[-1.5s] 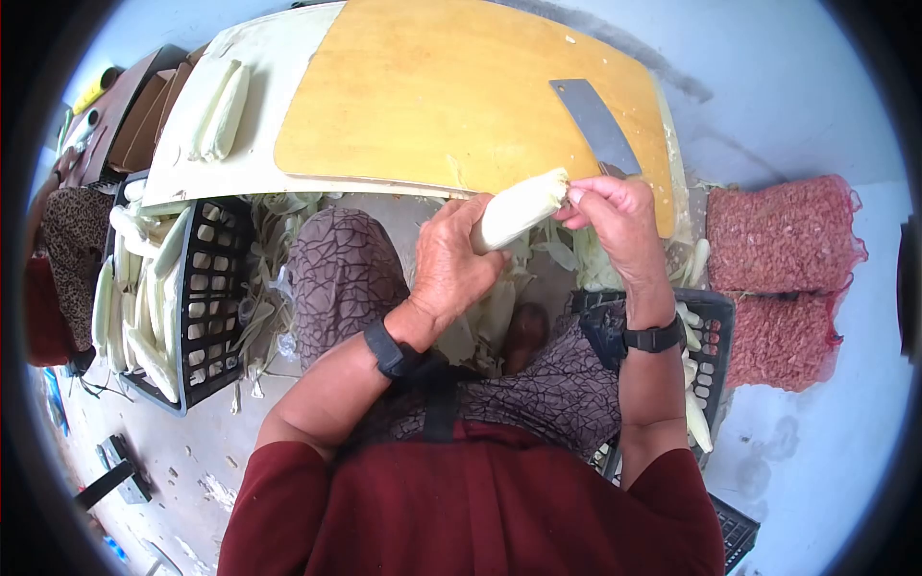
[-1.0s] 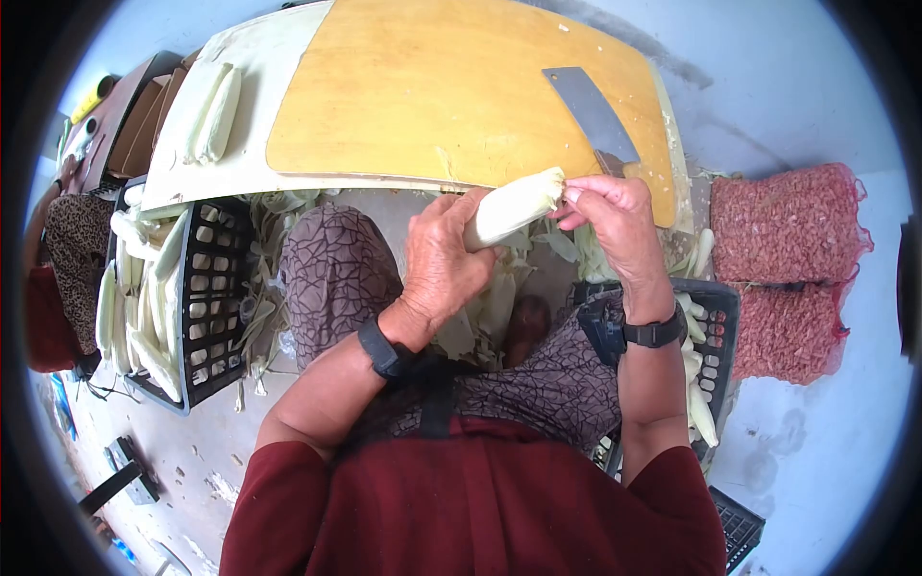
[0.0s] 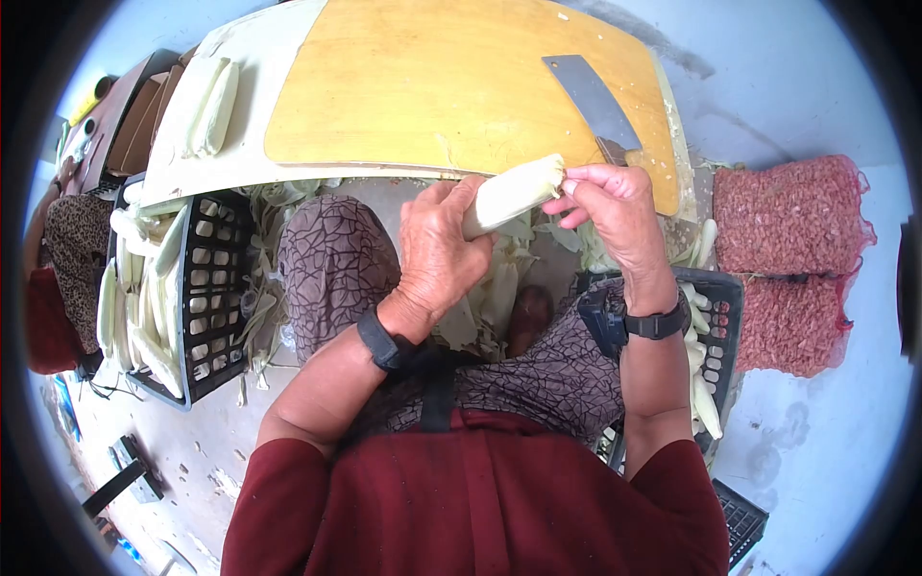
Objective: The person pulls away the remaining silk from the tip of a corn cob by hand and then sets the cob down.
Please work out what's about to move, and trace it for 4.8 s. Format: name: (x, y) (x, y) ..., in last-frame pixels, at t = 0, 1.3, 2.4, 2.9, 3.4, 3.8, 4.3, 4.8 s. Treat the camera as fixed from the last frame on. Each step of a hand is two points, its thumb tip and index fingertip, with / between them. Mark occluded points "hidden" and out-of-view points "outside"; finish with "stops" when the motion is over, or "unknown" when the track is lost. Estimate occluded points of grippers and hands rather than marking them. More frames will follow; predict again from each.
left hand: (485, 235)/(485, 183) (512, 246)/(502, 192) (504, 243)/(493, 187) unknown
right hand: (566, 182)/(549, 177) (566, 170)/(552, 177) (566, 169)/(560, 166) (568, 173)/(559, 173) (575, 183)/(567, 186) (578, 182)/(571, 188) (574, 182)/(565, 189) (567, 187)/(557, 192)

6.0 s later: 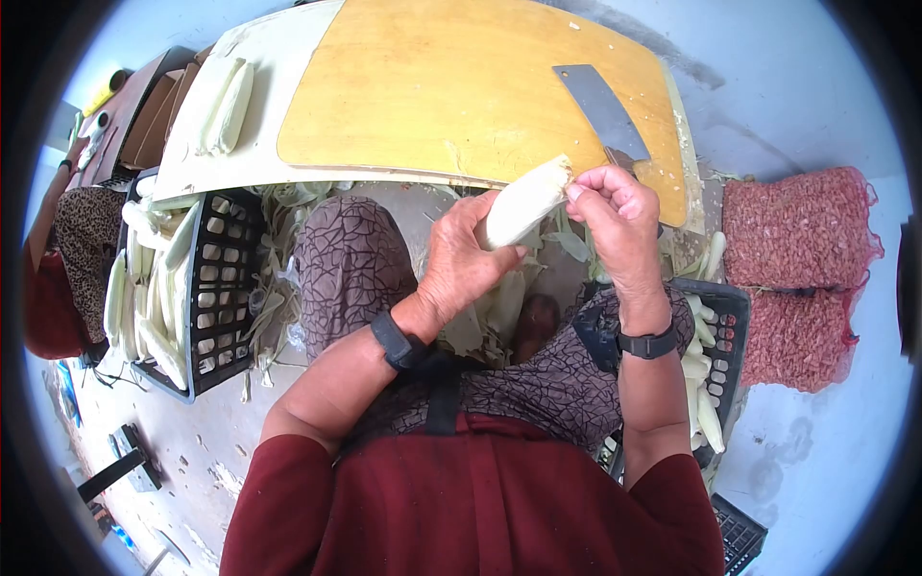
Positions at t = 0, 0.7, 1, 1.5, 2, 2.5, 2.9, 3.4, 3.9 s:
right hand: (569, 187)/(570, 191) (573, 193)/(570, 194) (567, 193)/(565, 195) (565, 188)/(565, 181) (565, 194)/(566, 193) (572, 193)/(575, 198) (583, 201)/(591, 211) (588, 201)/(599, 211) (591, 199)/(601, 209)

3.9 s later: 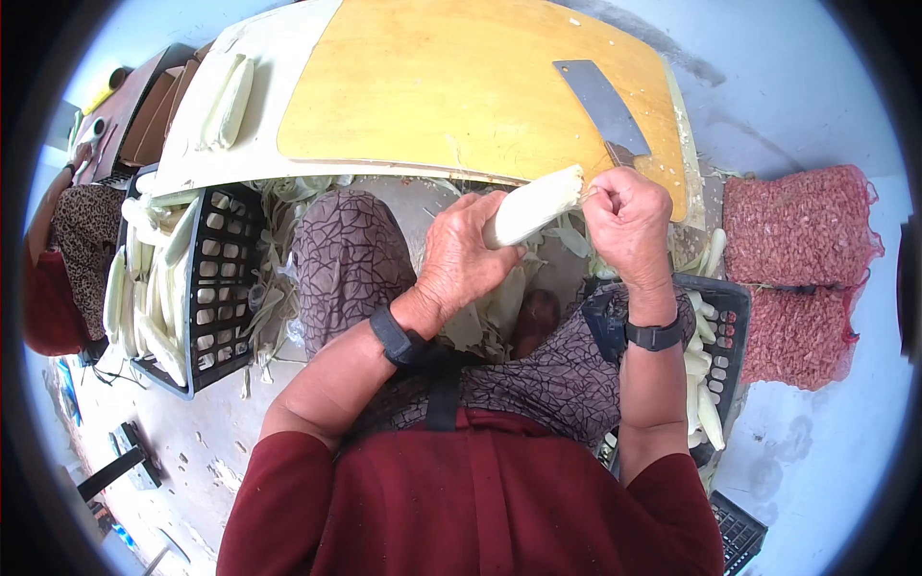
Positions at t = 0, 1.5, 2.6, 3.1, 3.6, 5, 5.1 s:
left hand: (514, 251)/(509, 202) (513, 249)/(507, 198) (526, 256)/(521, 208) (527, 258)/(524, 214) (525, 264)/(521, 221) (527, 263)/(528, 227) (528, 263)/(529, 226)
right hand: (592, 193)/(602, 203) (573, 188)/(577, 174) (584, 187)/(589, 182) (596, 183)/(600, 183) (615, 169)/(616, 174) (578, 194)/(578, 172) (578, 193)/(578, 176)

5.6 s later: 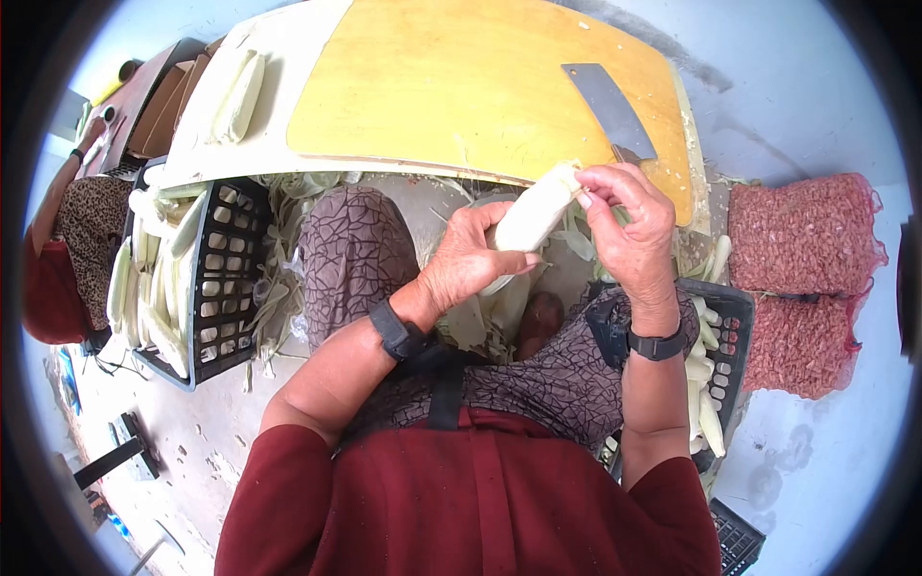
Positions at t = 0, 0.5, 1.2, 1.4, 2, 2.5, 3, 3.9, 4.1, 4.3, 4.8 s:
right hand: (586, 194)/(584, 175) (587, 198)/(585, 187) (578, 195)/(583, 187) (578, 191)/(582, 161) (578, 191)/(579, 174) (593, 190)/(600, 185) (598, 192)/(606, 189) (604, 187)/(612, 189) (604, 186)/(612, 188) (605, 186)/(614, 186) (613, 185)/(619, 185)

